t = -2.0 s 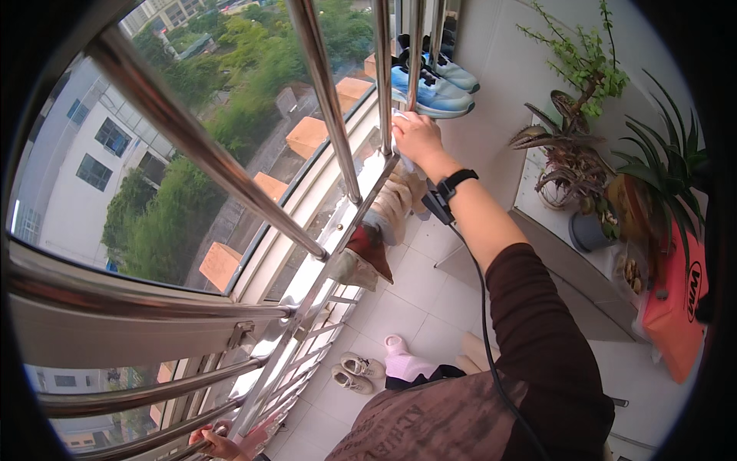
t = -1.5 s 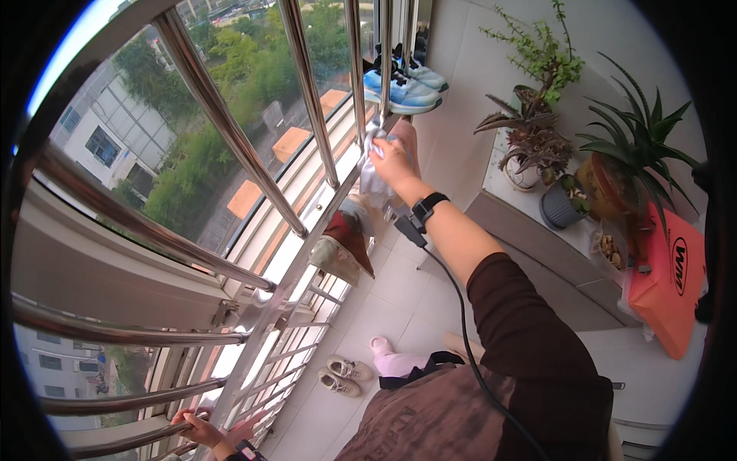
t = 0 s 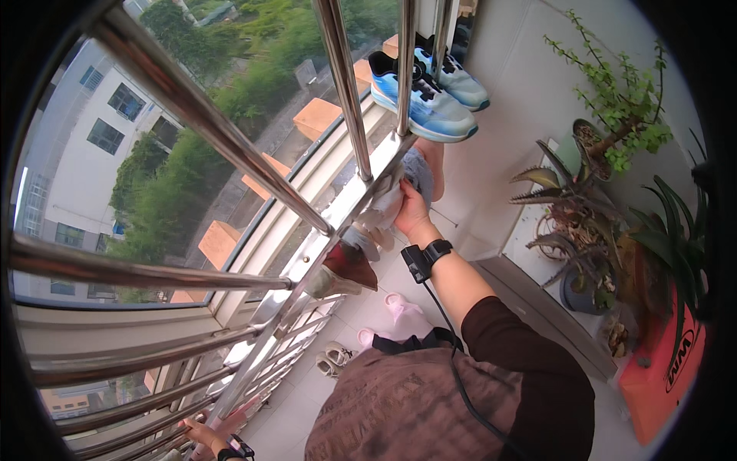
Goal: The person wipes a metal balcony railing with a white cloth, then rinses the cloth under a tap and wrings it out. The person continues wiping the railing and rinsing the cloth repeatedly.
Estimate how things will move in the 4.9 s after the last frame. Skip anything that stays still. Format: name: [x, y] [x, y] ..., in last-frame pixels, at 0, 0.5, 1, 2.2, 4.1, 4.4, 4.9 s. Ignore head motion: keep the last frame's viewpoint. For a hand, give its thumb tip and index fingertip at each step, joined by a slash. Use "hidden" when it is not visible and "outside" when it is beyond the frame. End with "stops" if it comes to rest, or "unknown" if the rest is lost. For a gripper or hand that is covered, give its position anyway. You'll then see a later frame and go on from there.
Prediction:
white cloth: [383, 207] [345, 203] [341, 195] [360, 120] [269, 244] [263, 255] [262, 248]
left hand: [183, 416]/[183, 417] [285, 401]/[271, 399] [304, 377]/[295, 372] [314, 373]/[310, 370] [305, 352]/[299, 342] [272, 346]/[265, 333] [269, 276]/[270, 259]
right hand: [403, 179]/[392, 171] [389, 181]/[382, 179] [346, 192]/[344, 178] [357, 132]/[360, 116] [272, 200]/[274, 221] [267, 198]/[270, 220] [341, 203]/[330, 204]

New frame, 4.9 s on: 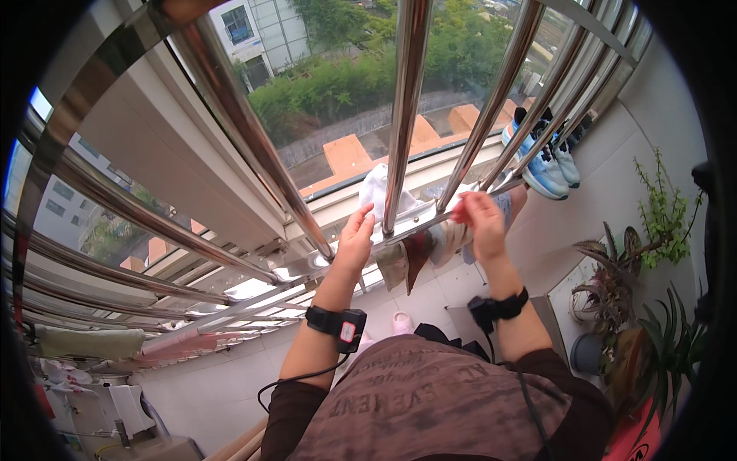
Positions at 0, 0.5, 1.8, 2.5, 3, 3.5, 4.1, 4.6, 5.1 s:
white cloth: [378, 192] [356, 204] [305, 210] [318, 202] [298, 207] [295, 207] [305, 210] [345, 223] [299, 211]
left hand: [372, 216]/[374, 205] [326, 278]/[326, 259] [331, 219]/[319, 219] [325, 211]/[323, 210] [316, 221]/[312, 218] [310, 221]/[310, 221] [306, 225]/[307, 222] [334, 219]/[336, 219] [306, 225]/[303, 215]
right hand: [466, 193]/[456, 189] [365, 191]/[360, 191] [458, 243]/[443, 242] [444, 247]/[433, 247] [438, 249]/[426, 251] [440, 250]/[429, 252] [440, 264]/[430, 266] [440, 276]/[430, 277] [351, 236]/[342, 223]

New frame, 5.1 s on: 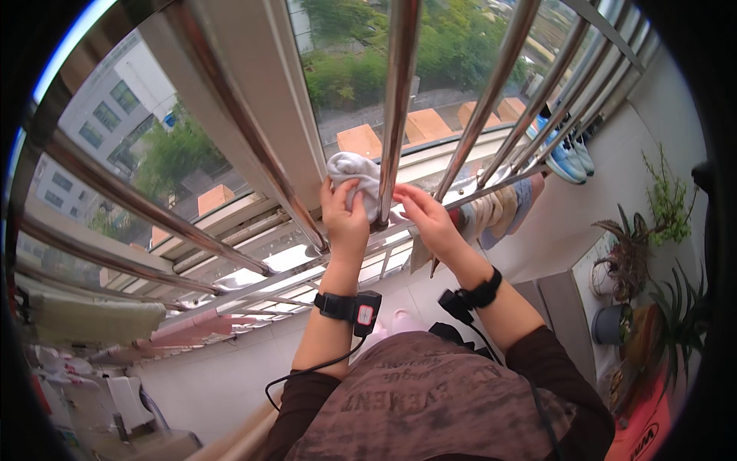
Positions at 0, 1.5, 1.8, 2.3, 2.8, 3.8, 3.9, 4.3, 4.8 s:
white cloth: [355, 175] [430, 196] [377, 269] [283, 344] [192, 377] [124, 353] [123, 357] [157, 353] [150, 342]
light green towel on a clip hanger: [94, 319] [94, 319] [94, 319] [94, 319] [94, 319] [94, 319] [94, 319] [94, 319] [89, 294]
left hand: [359, 191]/[357, 181] [325, 315]/[327, 299] [222, 376]/[215, 367] outside outside [139, 381]/[141, 374] [133, 377]/[134, 368] [118, 368]/[107, 346] [134, 385]/[119, 358]
right hand: [407, 201]/[395, 191] [437, 215]/[449, 184] [403, 276]/[401, 234] [299, 344]/[278, 313] [192, 373]/[178, 343] [121, 349]/[116, 316] [120, 355]/[116, 320] [152, 342]/[153, 324] [151, 352]/[154, 335]

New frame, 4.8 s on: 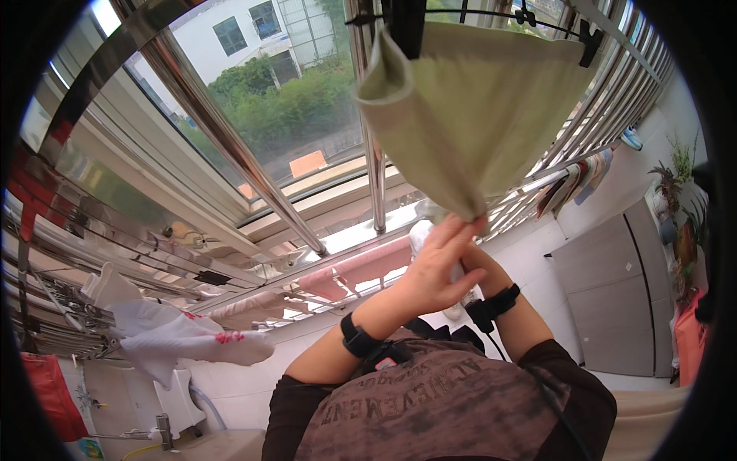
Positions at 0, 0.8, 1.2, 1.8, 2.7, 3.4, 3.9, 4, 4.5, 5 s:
white cloth: [424, 239] [413, 184] [396, 184] [373, 184] [363, 185] [287, 218] [272, 221] [273, 216] [276, 271] [283, 329]
light green towel on a clip hanger: [466, 115] [473, 117] [447, 139] [464, 131] [429, 151] [418, 143] stops
left hand: [476, 273]/[477, 221] [468, 299]/[491, 242] [409, 333]/[437, 281] [423, 319]/[443, 270] [344, 351]/[358, 304] [298, 265]/[294, 243] [291, 236]/[284, 224] [285, 232]/[282, 224] [296, 257]/[290, 253] [290, 347]/[280, 337]
right hand: [440, 246]/[424, 232] [399, 165]/[416, 147] [392, 177]/[400, 160] [381, 191]/[376, 175] [354, 199]/[382, 176] [295, 223]/[286, 208] [327, 212]/[317, 205] [337, 231]/[329, 218] [352, 265]/[342, 244] [299, 344]/[284, 305]

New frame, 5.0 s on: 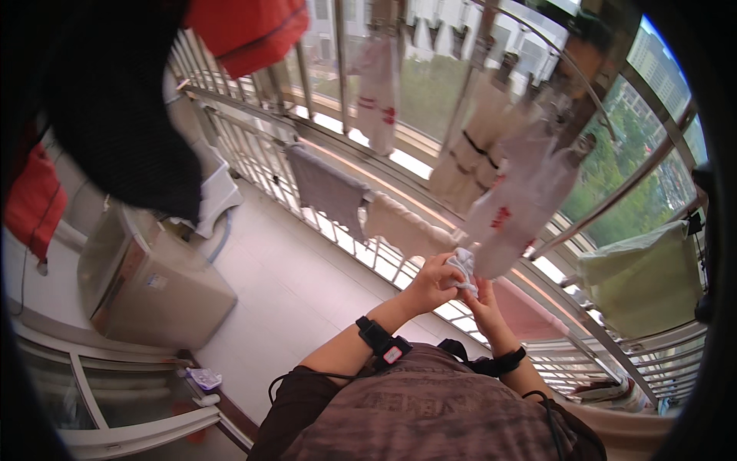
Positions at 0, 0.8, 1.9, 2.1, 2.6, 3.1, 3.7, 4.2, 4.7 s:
white cloth: [463, 271] [234, 284] [198, 161] [193, 143] [204, 118] [225, 86] [245, 83] [249, 88] [250, 89]
left hand: [453, 286]/[460, 273] [228, 297]/[221, 273] [190, 167]/[195, 160] [184, 147]/[191, 140] [194, 123]/[203, 116] [212, 105]/[221, 97] [198, 106]/[206, 101] [197, 104]/[205, 100] [198, 94]/[204, 89]
right hand: [462, 292]/[474, 259] [235, 278]/[240, 265] [199, 162]/[205, 153] [199, 144]/[201, 137] [201, 121]/[218, 105] [226, 90]/[232, 72] [242, 93]/[248, 77] [244, 93]/[251, 90] [255, 81]/[258, 87]

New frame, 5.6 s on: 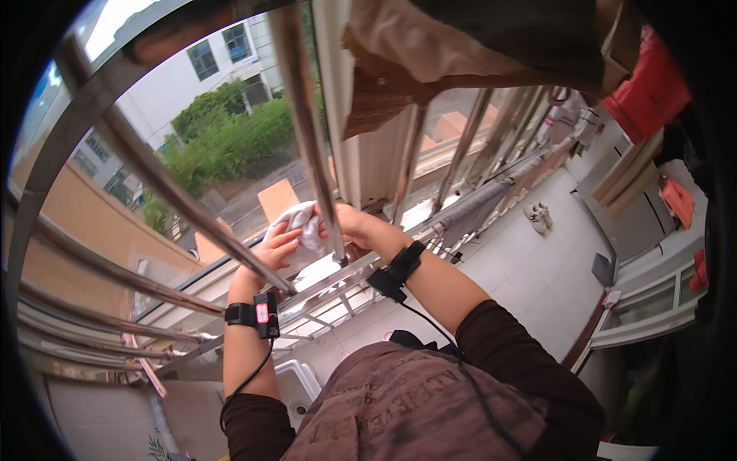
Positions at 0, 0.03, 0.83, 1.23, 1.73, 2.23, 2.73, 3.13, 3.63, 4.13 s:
white cloth: [299, 226] [300, 226] [253, 259] [248, 258] [226, 279] [240, 263] [189, 296] [192, 297] [175, 319] [185, 309]
left hand: [294, 244]/[299, 233] [296, 245]/[301, 233] [285, 261]/[274, 248] [276, 262]/[267, 248] [213, 323]/[208, 309] [248, 283]/[251, 261] [209, 291]/[207, 286] [227, 287]/[221, 275] [215, 291]/[201, 279] [178, 323]/[176, 309]
right hand: [308, 211]/[305, 224] [309, 209]/[305, 222] [334, 208]/[324, 216] [295, 246]/[288, 242] [248, 227]/[244, 250] [288, 227]/[278, 234] [328, 258]/[314, 264] [339, 265]/[328, 273] [321, 274]/[313, 284] [319, 282]/[314, 292]

